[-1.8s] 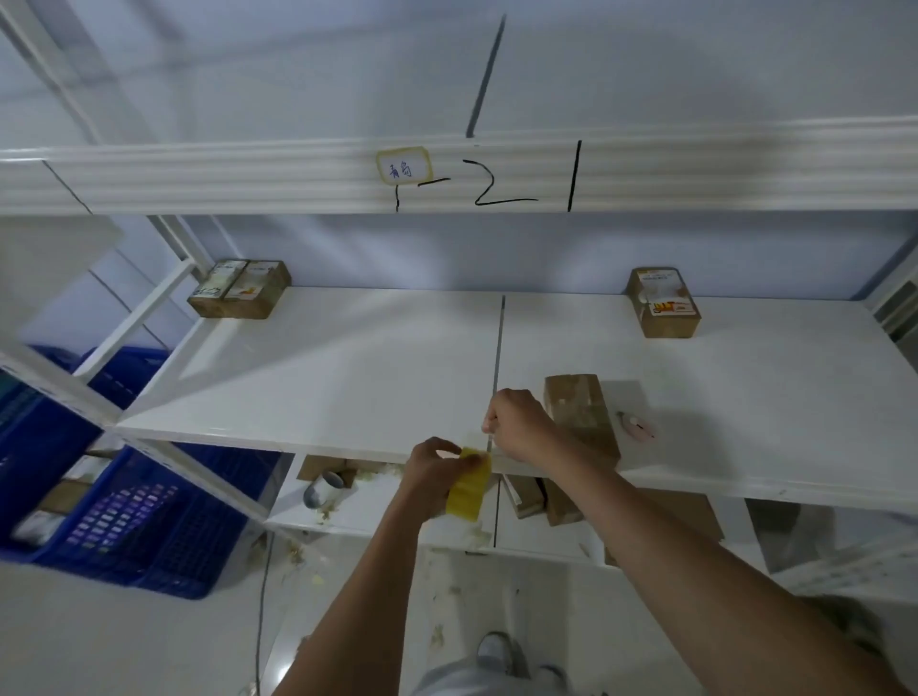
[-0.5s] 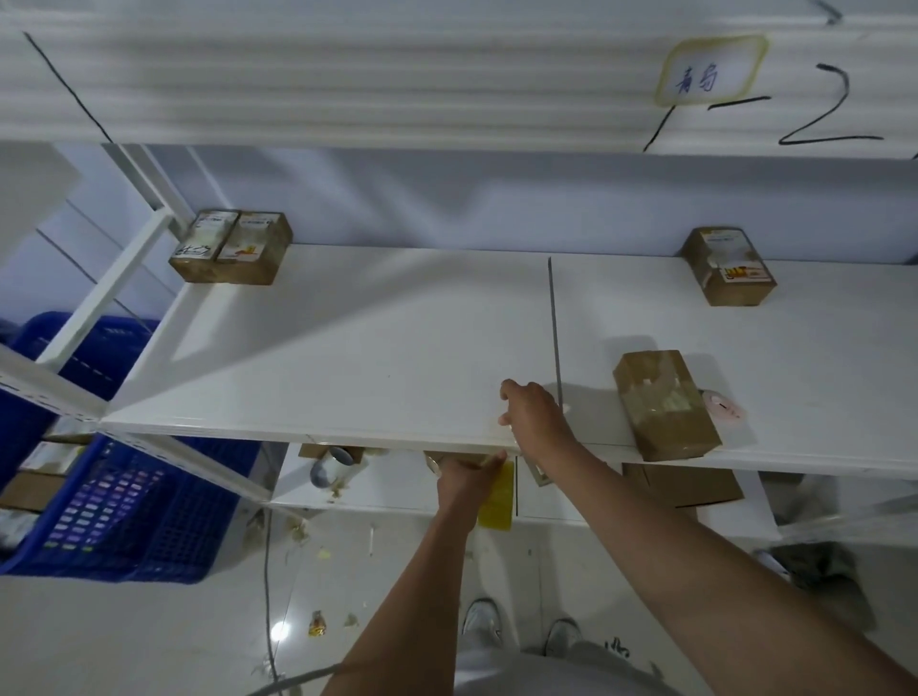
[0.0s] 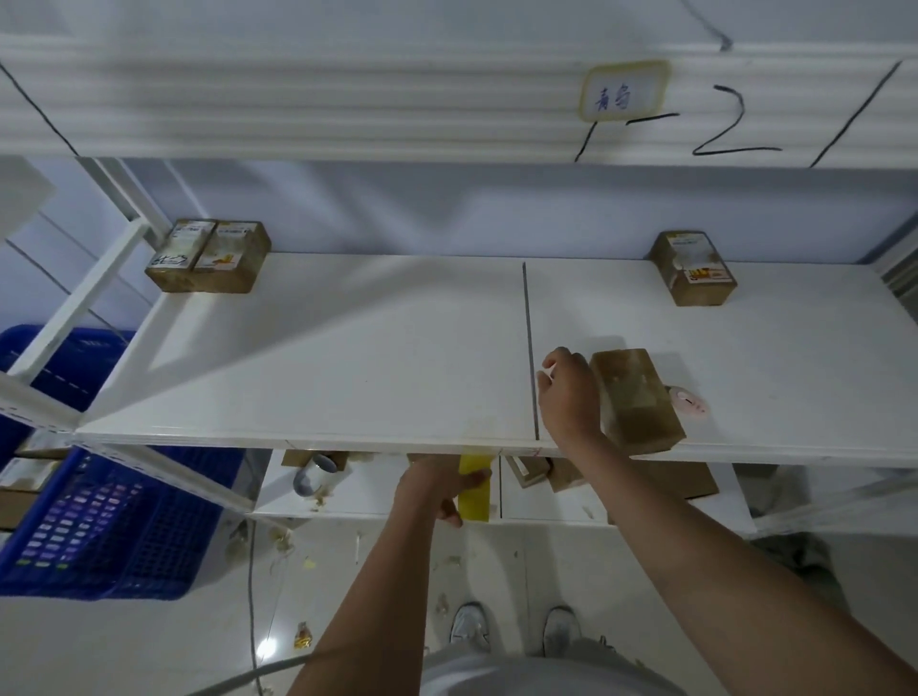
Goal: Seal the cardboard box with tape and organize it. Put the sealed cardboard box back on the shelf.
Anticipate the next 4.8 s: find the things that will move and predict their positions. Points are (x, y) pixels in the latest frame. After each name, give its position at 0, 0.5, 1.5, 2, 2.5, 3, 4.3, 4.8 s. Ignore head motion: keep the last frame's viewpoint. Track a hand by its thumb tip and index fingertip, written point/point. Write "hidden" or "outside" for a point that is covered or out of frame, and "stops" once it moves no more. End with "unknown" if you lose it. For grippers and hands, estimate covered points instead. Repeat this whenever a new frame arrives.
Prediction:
brown cardboard box with shipping label: (635, 400) (634, 402) (628, 401) (630, 402) (635, 399) (613, 354) (507, 361) (422, 389)
left hand: (485, 468)/(453, 497) (591, 404)/(586, 417) (597, 394)/(596, 400) (584, 409)/(583, 397) (617, 391)/(621, 398) (644, 342)/(625, 357) (473, 329)/(487, 357) (403, 378)/(419, 425)
right hand: (542, 372)/(546, 366) (658, 374)/(665, 365) (648, 392)/(657, 387) (649, 392)/(658, 385) (663, 400)/(650, 408) (651, 343)/(631, 343) (528, 331)/(522, 364) (434, 372)/(450, 391)

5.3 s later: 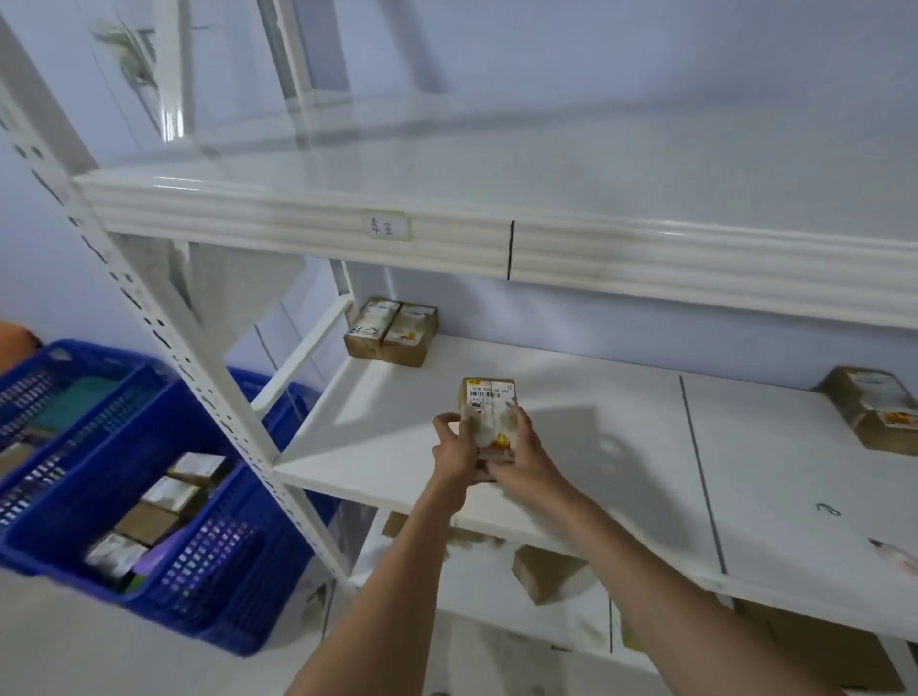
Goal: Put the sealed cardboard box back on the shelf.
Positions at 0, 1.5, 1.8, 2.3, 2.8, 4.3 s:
brown cardboard box with shipping label: (489, 420) (452, 359) (446, 343) (447, 334) (447, 341) (447, 341)
left hand: (469, 415)/(466, 423) (426, 388)/(436, 362) (423, 375)/(428, 345) (423, 366)/(429, 345) (475, 355)/(479, 322) outside/(901, 456)
right hand: (479, 461)/(512, 405) (448, 406)/(456, 363) (441, 387)/(449, 347) (446, 369)/(454, 344) (519, 364)/(531, 335) outside

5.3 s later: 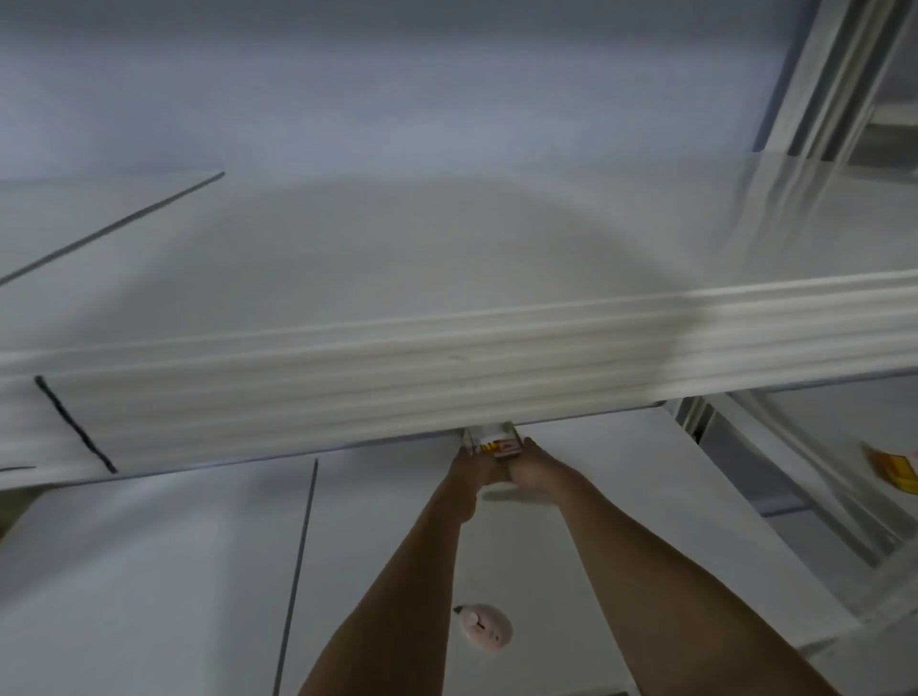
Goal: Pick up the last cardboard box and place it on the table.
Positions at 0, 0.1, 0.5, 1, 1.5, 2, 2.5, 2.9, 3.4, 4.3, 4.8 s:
brown cardboard box with shipping label: (494, 445) (495, 445) (502, 481) (471, 509) (362, 622) (361, 635) stops
small pink cutter: (485, 626) (485, 626) (485, 626) (485, 626) (481, 614) (476, 602) (473, 591) (323, 562) outside outside outside

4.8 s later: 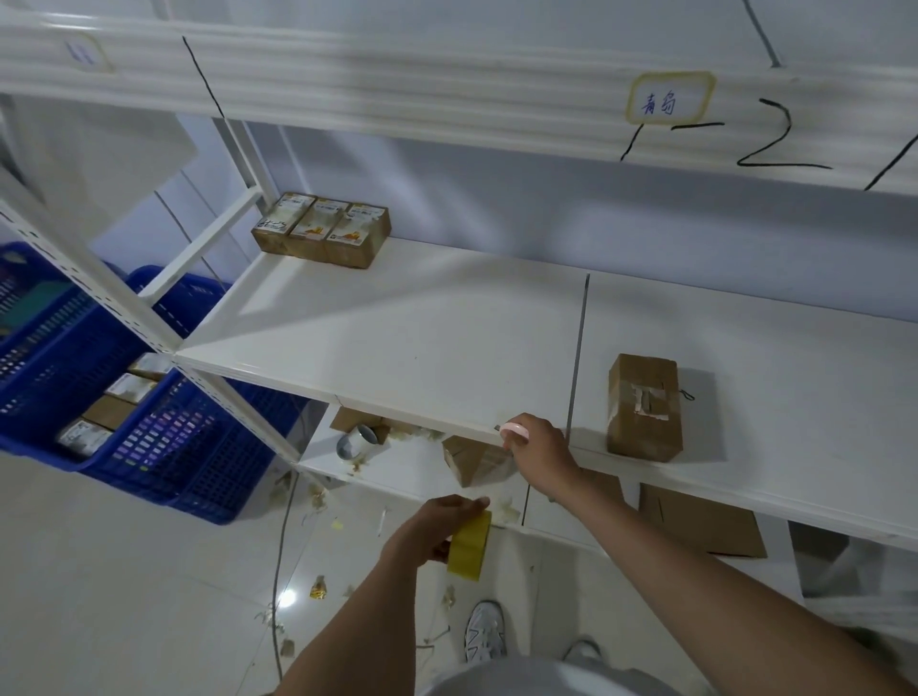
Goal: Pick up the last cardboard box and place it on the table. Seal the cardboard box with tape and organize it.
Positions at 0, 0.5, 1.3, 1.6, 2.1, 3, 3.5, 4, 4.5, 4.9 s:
yellow tape roll: (469, 542) (470, 538) (473, 548) (475, 553) (521, 534) (613, 516) (489, 488) (414, 470) (418, 459) (423, 455)
small pink cutter: (515, 429) (490, 478) (482, 483) (501, 492) (643, 423) (727, 418) (751, 458) stops
left hand: (492, 498)/(481, 511) (477, 492)/(480, 502) (478, 494)/(483, 507) (478, 504)/(483, 515) (532, 488)/(526, 491) (607, 467)/(607, 473) (500, 440)/(506, 452) (437, 443)/(427, 443) (440, 429)/(429, 447) (441, 428)/(423, 444)
right hand: (506, 429)/(502, 431) (487, 480)/(484, 480) (491, 509)/(489, 497) (509, 498)/(507, 501) (635, 430)/(631, 421) (728, 425)/(740, 417) (499, 446)/(504, 445) (454, 423)/(451, 430) (449, 414)/(445, 411) (445, 409)/(459, 397)

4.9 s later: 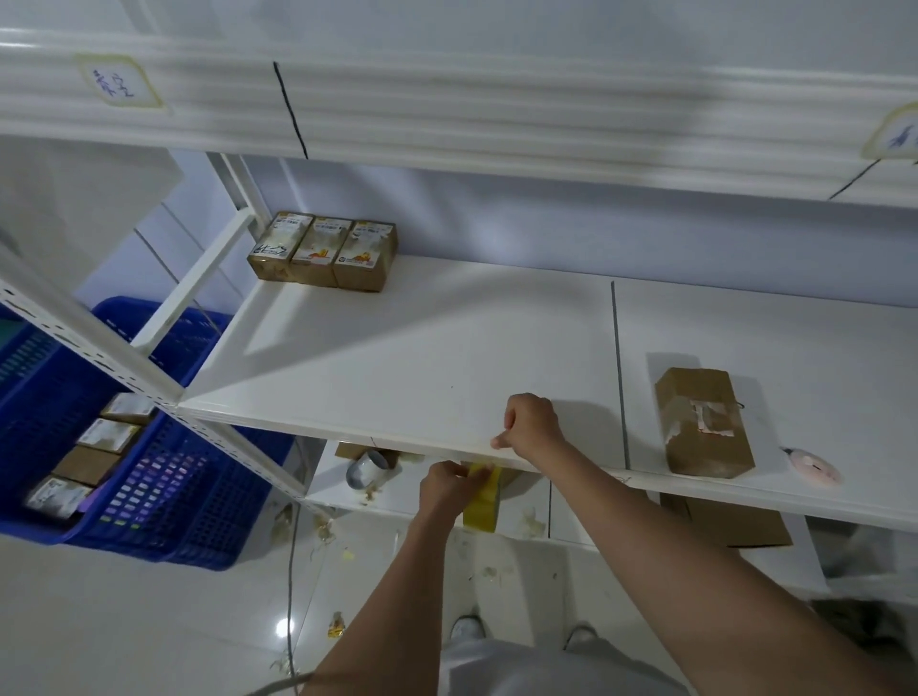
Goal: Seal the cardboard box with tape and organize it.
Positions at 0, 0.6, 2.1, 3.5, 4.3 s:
strip of clear tape: hidden hidden (575, 488) (690, 393) (735, 397)
left hand: (490, 462)/(470, 481) (483, 479)/(492, 494) (568, 478)/(565, 492) (662, 381)/(658, 376) (702, 387)/(690, 394)
right hand: (494, 443)/(509, 429) (607, 516)/(606, 515) (567, 517)/(563, 511) (712, 415)/(711, 413) (778, 410)/(771, 386)

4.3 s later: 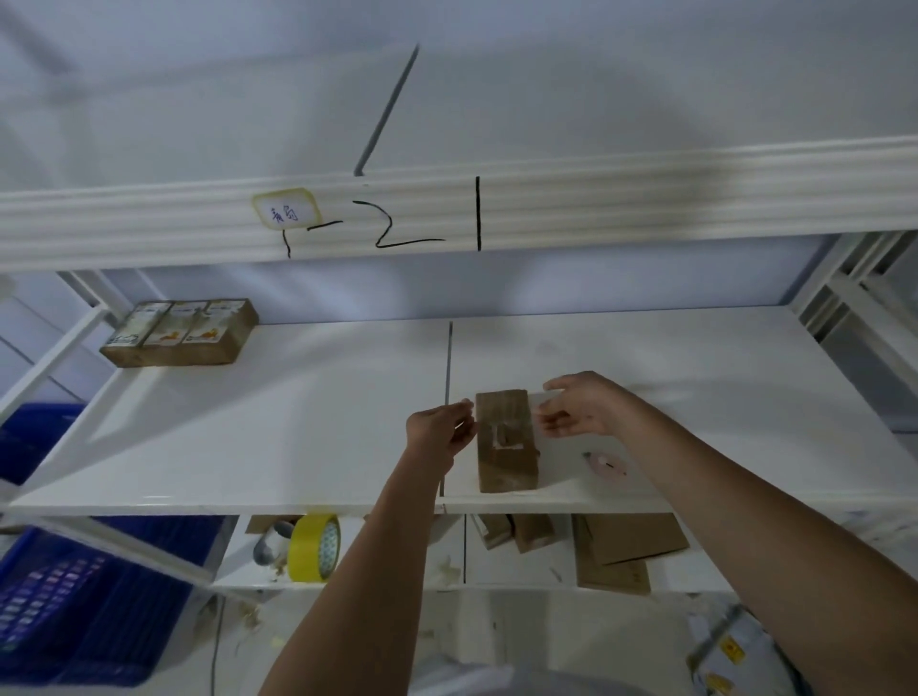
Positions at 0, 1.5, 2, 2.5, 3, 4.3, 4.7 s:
strip of clear tape: (506, 412) (506, 433) stops
left hand: (476, 407)/(474, 415) (473, 438)/(467, 441) (475, 440)/(469, 443) (471, 432)/(472, 432) (473, 441)/(478, 446) (467, 424)/(469, 446) (279, 472)/(289, 498)
right hand: (537, 417)/(537, 396) (539, 430)/(549, 430) (534, 431)/(549, 433) (536, 423)/(535, 432) (542, 438)/(534, 443) (525, 431)/(530, 426) (365, 473)/(363, 471)

